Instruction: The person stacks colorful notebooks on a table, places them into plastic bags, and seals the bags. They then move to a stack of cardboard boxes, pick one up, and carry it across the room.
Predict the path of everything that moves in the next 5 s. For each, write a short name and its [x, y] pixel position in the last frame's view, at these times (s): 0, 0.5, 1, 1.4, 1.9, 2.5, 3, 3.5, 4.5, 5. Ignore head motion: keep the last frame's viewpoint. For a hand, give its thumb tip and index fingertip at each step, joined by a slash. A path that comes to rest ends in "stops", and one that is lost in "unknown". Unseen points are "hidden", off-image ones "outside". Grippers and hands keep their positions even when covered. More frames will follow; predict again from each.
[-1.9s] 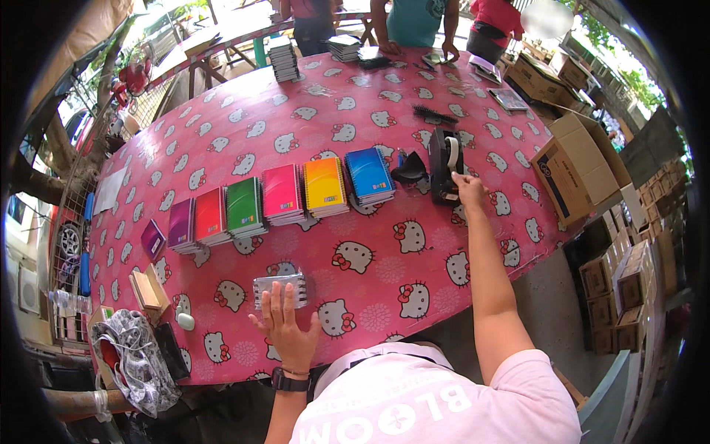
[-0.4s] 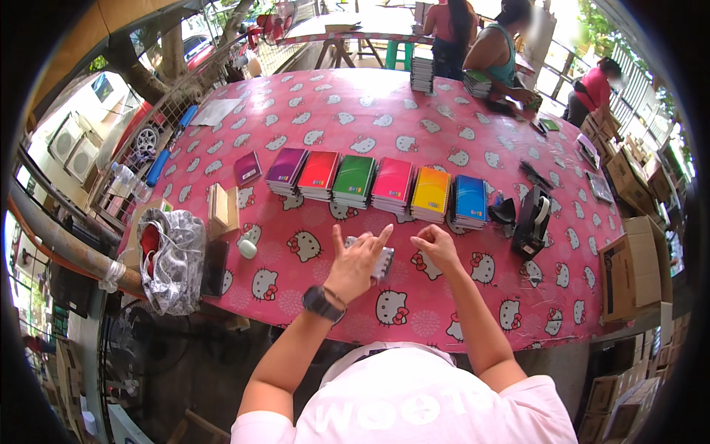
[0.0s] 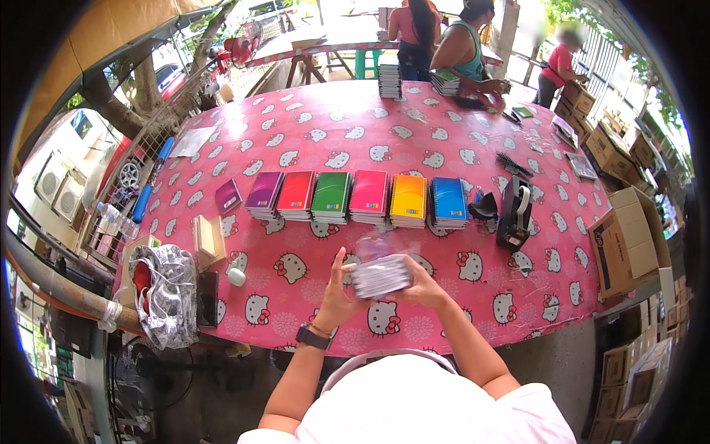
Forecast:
plastic-wrapped notebook bundle: [380, 272] [379, 277] [375, 277] [378, 278] [379, 279] [376, 287] [381, 282] stops
left hand: [376, 303]/[341, 246] [359, 255]/[346, 225] [357, 257]/[357, 242] [363, 250]/[363, 230] [377, 287]/[372, 277] [340, 313]/[364, 288] [353, 314]/[385, 288] [351, 311]/[382, 289] [358, 321]/[386, 287] [365, 319]/[378, 288]
right hand: [390, 297]/[387, 265] [400, 253]/[405, 248] [388, 304]/[391, 299] [395, 307]/[395, 308] [419, 300]/[389, 290] [411, 320]/[376, 305] [408, 264]/[398, 254] [523, 220]/[525, 226] [378, 261]/[390, 263] [406, 276]/[422, 262]

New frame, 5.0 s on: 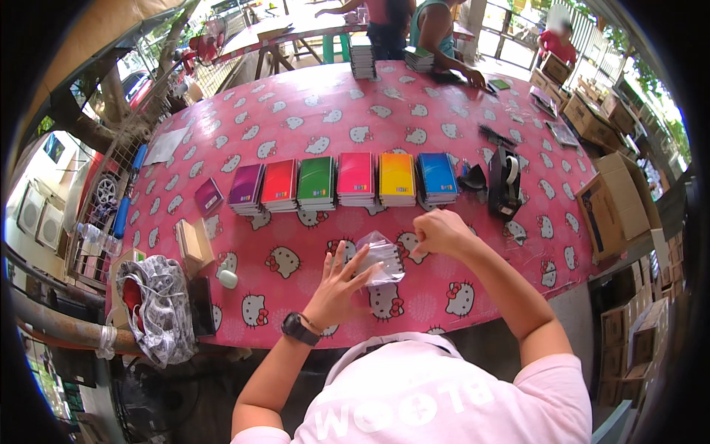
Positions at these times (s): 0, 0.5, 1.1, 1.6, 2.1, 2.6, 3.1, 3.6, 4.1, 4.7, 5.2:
plastic-wrapped notebook bundle: [379, 261] [375, 262] [373, 269] [376, 266] [372, 266] [369, 263] [369, 268] [371, 267] [375, 266] [380, 267] [366, 267]
left hand: [368, 305]/[378, 271] [357, 267]/[342, 238] [376, 285]/[374, 260] [374, 280]/[374, 270] [372, 275]/[370, 269] [361, 258]/[338, 229] [384, 297]/[380, 263] [388, 292]/[385, 261] [387, 293]/[387, 261] [384, 296]/[381, 256] [371, 282]/[339, 234]
right hand: [405, 256]/[419, 240] [377, 238]/[372, 233] [385, 284]/[376, 261] [377, 283]/[380, 271] [376, 284]/[385, 271] [370, 260]/[375, 250] [418, 224]/[418, 216] [510, 191]/[512, 195] [416, 226]/[415, 227] [376, 255]/[382, 241] [398, 260]/[400, 257]

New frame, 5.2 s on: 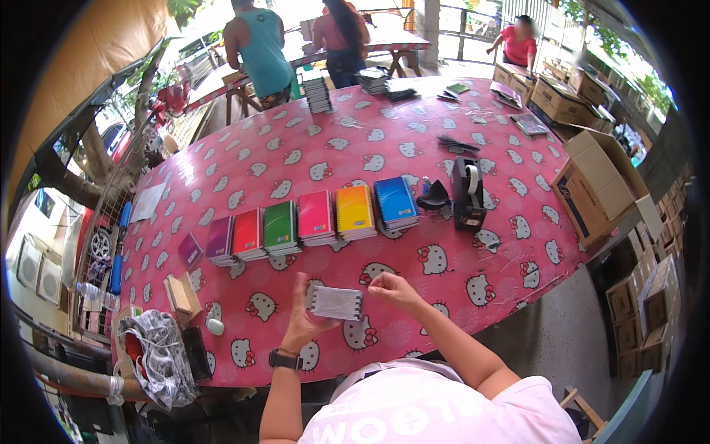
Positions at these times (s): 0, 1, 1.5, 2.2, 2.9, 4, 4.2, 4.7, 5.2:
plastic-wrapped notebook bundle: [336, 303] [502, 185] stops
gray patterned cloth bag: [156, 355] [156, 355] [156, 355] [156, 355] [156, 355] [170, 362] [170, 357] [173, 366] [167, 358]
small flat cardboard box with yellow label: [123, 324] [123, 324] [123, 324] [123, 324] [123, 324] [123, 324] [123, 324] [131, 353] [127, 345]
left hand: [340, 318]/[303, 277] [391, 280]/[391, 274] [383, 308]/[382, 303] [199, 402]/[198, 399] outside [174, 346]/[159, 336] [195, 352]/[177, 342] [197, 357]/[182, 345] [191, 368]/[178, 352]
right hand: [368, 291]/[371, 287] [504, 191]/[518, 183] [510, 181]/[519, 175] [304, 352]/[299, 351] [161, 338]/[148, 321] [196, 355]/[193, 341] [151, 298]/[157, 297] [143, 326]/[149, 314] [139, 311]/[144, 306]

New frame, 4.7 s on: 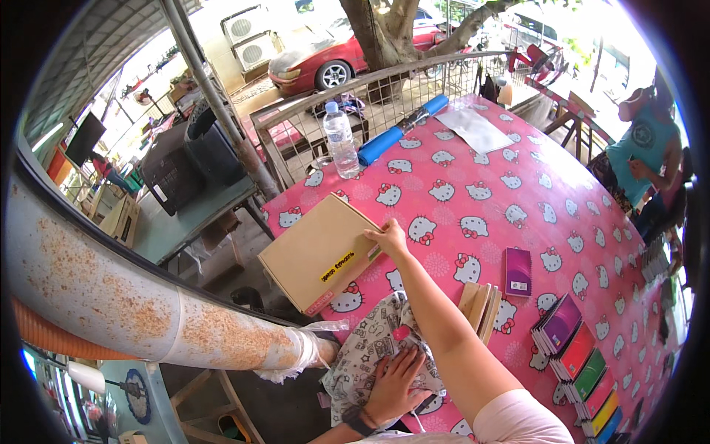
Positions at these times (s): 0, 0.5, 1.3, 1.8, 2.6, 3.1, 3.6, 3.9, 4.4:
small flat cardboard box with yellow label: [322, 253] [326, 238] [340, 259] stops
left hand: [428, 392]/[423, 358] [409, 394]/[417, 367] [473, 322]/[468, 285] [506, 326]/[512, 299] outside outside/[537, 434] [525, 440]/[526, 429] [520, 438]/[516, 429] outside/[524, 442]
right hand: [364, 235]/[383, 230] [380, 219]/[389, 220] [545, 435]/[547, 434] outside outside unknown

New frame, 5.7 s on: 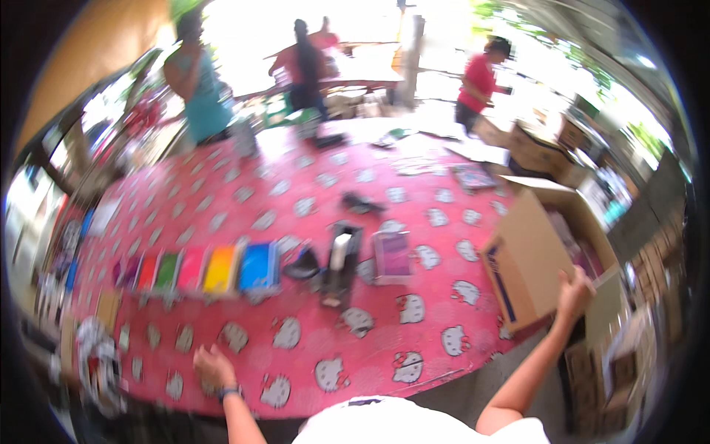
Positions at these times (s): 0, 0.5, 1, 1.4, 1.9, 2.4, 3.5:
large open cardboard box: [549, 253] [522, 261] stops
left hand: [212, 348]/[202, 348] [212, 357]/[199, 351] outside outside outside outside outside
right hand: [564, 275]/[575, 269] [284, 264]/[282, 232] [242, 295]/[233, 265] [179, 333]/[171, 320] unknown

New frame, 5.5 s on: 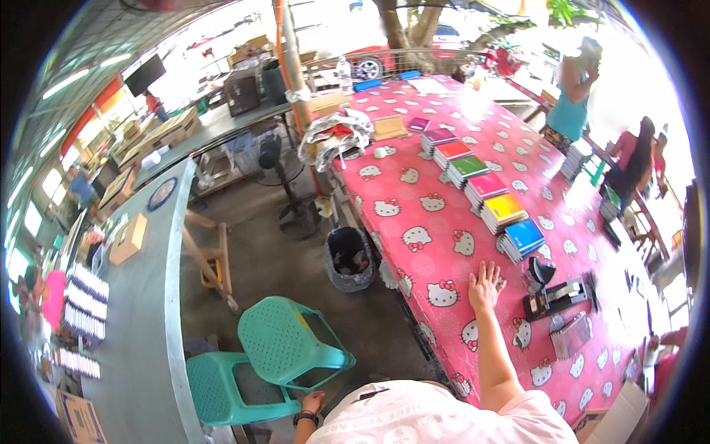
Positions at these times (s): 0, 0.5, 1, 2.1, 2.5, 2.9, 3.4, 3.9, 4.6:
left hand: [323, 393]/[323, 392] [335, 373]/[334, 373] [357, 305]/[360, 312] [466, 305]/[465, 306] [505, 311]/[522, 287] [537, 332]/[542, 295] [538, 351]/[555, 336] [565, 351]/[579, 316] [571, 342]/[574, 313]
right hand: [471, 277]/[486, 262] [461, 310]/[472, 295] [457, 314]/[466, 301] [481, 330]/[491, 328] [462, 378]/[468, 375] outside/[439, 442] unknown

